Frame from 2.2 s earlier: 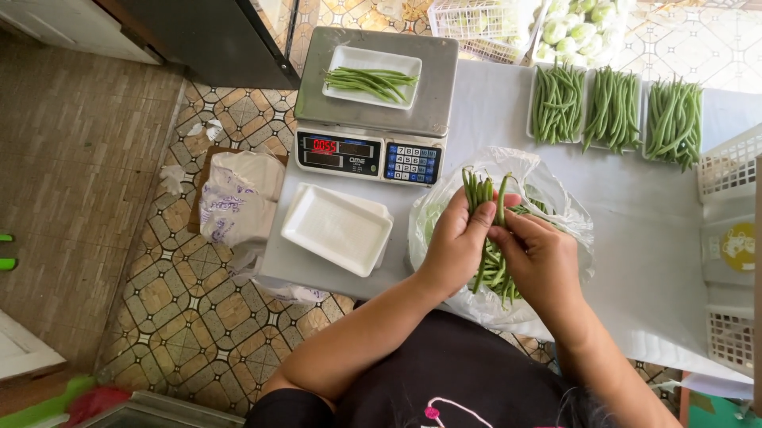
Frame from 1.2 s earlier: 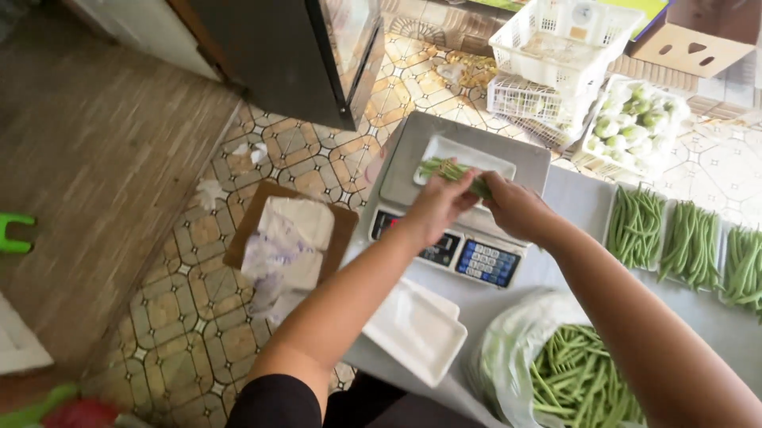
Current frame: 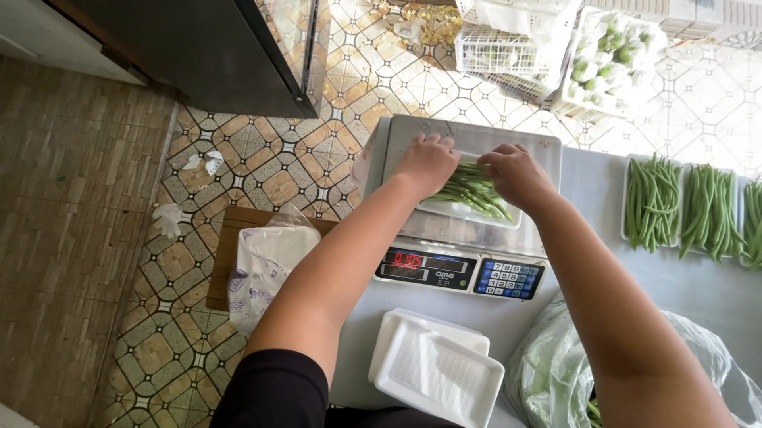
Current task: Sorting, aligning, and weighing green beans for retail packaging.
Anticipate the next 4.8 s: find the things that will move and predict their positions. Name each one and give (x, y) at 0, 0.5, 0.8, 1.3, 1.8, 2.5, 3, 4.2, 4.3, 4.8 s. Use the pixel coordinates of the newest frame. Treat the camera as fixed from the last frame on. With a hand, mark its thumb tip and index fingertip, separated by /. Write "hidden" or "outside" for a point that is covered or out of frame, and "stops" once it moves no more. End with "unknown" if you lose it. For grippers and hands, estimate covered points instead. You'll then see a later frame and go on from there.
bunch of green beans: hidden hidden hidden hidden hidden hidden hidden (681, 427) outside outside
plastic bag of green beans: (607, 369) (607, 369) (607, 369) (607, 369) (636, 392) (675, 421) outside stops
left hand: (441, 162)/(447, 165) (443, 162)/(447, 163) (445, 167)/(458, 149) (595, 345)/(611, 342) (664, 347)/(685, 325) (680, 393)/(715, 403) (627, 402)/(643, 395) (686, 385)/(698, 400) (689, 387)/(699, 403) (696, 406)/outside
right hand: (483, 172)/(477, 162) (488, 170)/(479, 163) (512, 166)/(496, 145) outside (656, 382)/(641, 364) (681, 407)/(663, 394) (663, 421)/(650, 411) (596, 423)/(600, 418) (577, 414)/(586, 412) outside

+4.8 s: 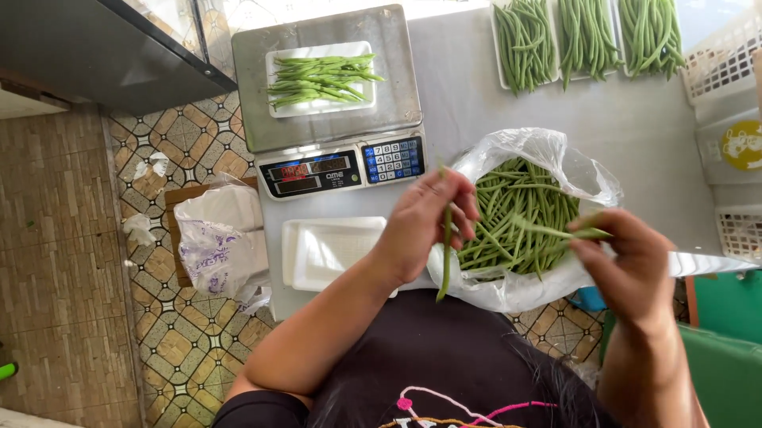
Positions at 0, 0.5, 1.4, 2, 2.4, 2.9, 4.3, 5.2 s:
bunch of green beans: (446, 235) (508, 248) (442, 209) (444, 238) (470, 232) (438, 203) (491, 232) (468, 242)
left hand: (454, 177)/(471, 196) (505, 209)/(539, 214) (449, 183)/(472, 197) (448, 185)/(466, 194) (463, 180)/(482, 186) (420, 159)/(439, 152) (493, 191)/(508, 186) (461, 191)/(472, 185)
right hand: (560, 244)/(562, 232) (504, 289)/(516, 278) (485, 208)/(486, 204) (523, 242)/(529, 239) (489, 264)/(488, 269) (507, 245)/(500, 222) (497, 238)/(498, 263) (490, 260)/(485, 260)

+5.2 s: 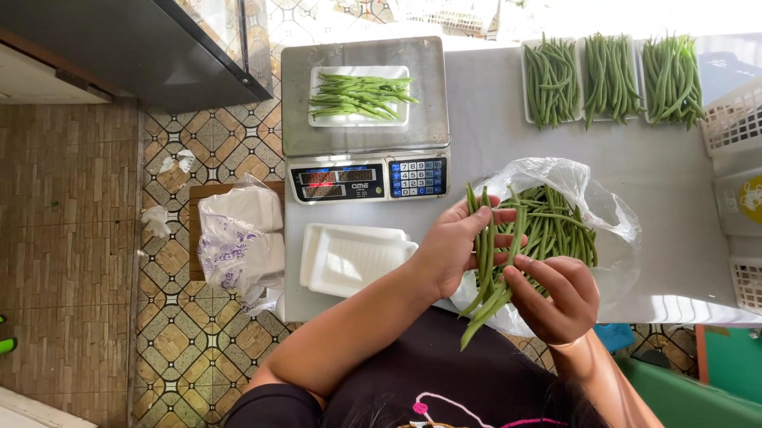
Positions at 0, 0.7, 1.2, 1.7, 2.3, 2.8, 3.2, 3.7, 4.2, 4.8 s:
bunch of green beans: (491, 256) (493, 241) (506, 223) (479, 205) (485, 226) (507, 247) (519, 232) (499, 221) (507, 226) (491, 227)
left hand: (487, 208)/(499, 203) (493, 193)/(505, 189) (512, 195)/(525, 187) (471, 163)/(482, 156) (486, 180)/(497, 175) (518, 207)/(525, 207) (509, 189)/(520, 183) (491, 177)/(501, 170) (498, 186)/(511, 174) (492, 185)/(500, 176)
right hand: (512, 274)/(507, 273) (505, 268)/(493, 268) (532, 246)/(519, 236) (489, 283)/(485, 289) (588, 257)/(593, 244) (669, 290)/(688, 298) (544, 295)/(549, 288) (608, 280)/(621, 282) (517, 258)/(507, 263) (522, 252)/(502, 246)

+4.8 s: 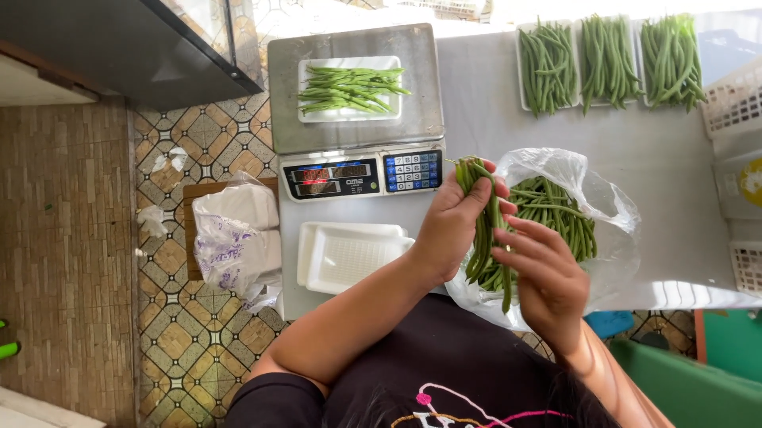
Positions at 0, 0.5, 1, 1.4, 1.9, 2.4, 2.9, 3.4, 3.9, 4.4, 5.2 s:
bunch of green beans: (487, 226) (413, 176) (334, 70) (330, 80) (348, 82) (346, 81) (360, 82) (357, 79) (350, 81) stops
plastic bag of green beans: (545, 233) (545, 233) (545, 233) (545, 233) (545, 233) (545, 233) (545, 233) (545, 233) (545, 233) (523, 243) (542, 235)
left hand: (487, 180)/(496, 170) (398, 161)/(401, 153) (251, 89)/(233, 67) (291, 79)/(291, 59) (331, 94)/(329, 61) (339, 99)/(332, 57) (334, 95)/(331, 57) (315, 91)/(326, 67) (349, 95)/(355, 82) (516, 242)/(524, 240) (605, 189)/(588, 184)
right hand: (520, 250)/(498, 244) (417, 198)/(416, 198) (340, 79)/(350, 86) (338, 86)/(352, 84) (348, 100)/(340, 65) (338, 103)/(327, 62) (377, 107)/(378, 94) (375, 110)/(378, 93) (564, 201)/(557, 176) (571, 250)/(569, 250) (572, 263)/(586, 247)

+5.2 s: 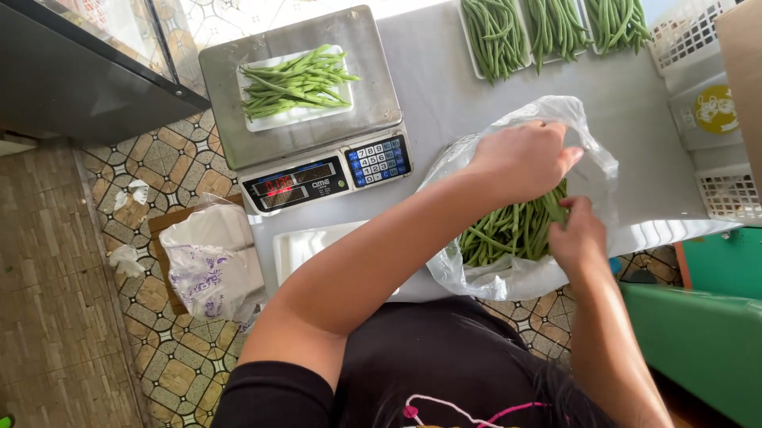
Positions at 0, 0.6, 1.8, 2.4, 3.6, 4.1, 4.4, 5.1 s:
bunch of green beans: hidden (515, 211) (485, 192) (463, 193) (466, 209) (469, 207) (476, 210) (474, 213)
left hand: (571, 149)/(553, 146) (515, 212)/(524, 207) (481, 181)/(494, 183) (465, 183)/(479, 192) (464, 188)/(476, 183) (465, 187)/(479, 177) (476, 192)/(490, 190) (460, 174)/(474, 166)
right hand: (552, 227)/(564, 208) (532, 241)/(519, 225) (507, 208)/(500, 204) (508, 195)/(502, 196) (530, 206)/(525, 203) (546, 216)/(558, 196) (550, 207)/(558, 192) (481, 243)/(482, 249)

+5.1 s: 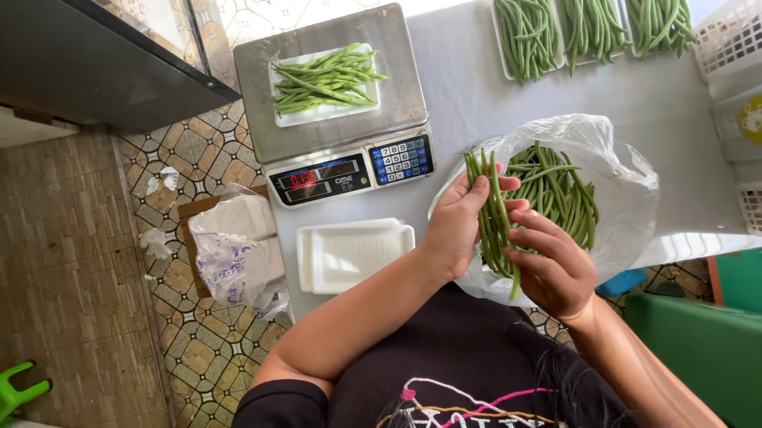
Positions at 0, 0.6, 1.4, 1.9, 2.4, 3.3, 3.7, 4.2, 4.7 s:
bunch of green beans: (495, 216) (483, 210) (494, 228) (493, 222) (486, 210) (488, 197) (476, 205) (478, 211) (477, 211)
left hand: (483, 177)/(498, 169) (470, 173)/(485, 164) (492, 192)/(507, 183) (490, 189)/(505, 180) (474, 176)/(485, 160) (491, 185)/(495, 170) (476, 181)/(486, 174) stops
right hand: (501, 248)/(502, 254) (580, 228)/(587, 218) (577, 220)/(571, 206) (552, 222)/(554, 198) (501, 247)/(503, 213) (493, 217)/(505, 219) (507, 219)/(510, 217) (558, 236)/(579, 227) (568, 243)/(588, 223)

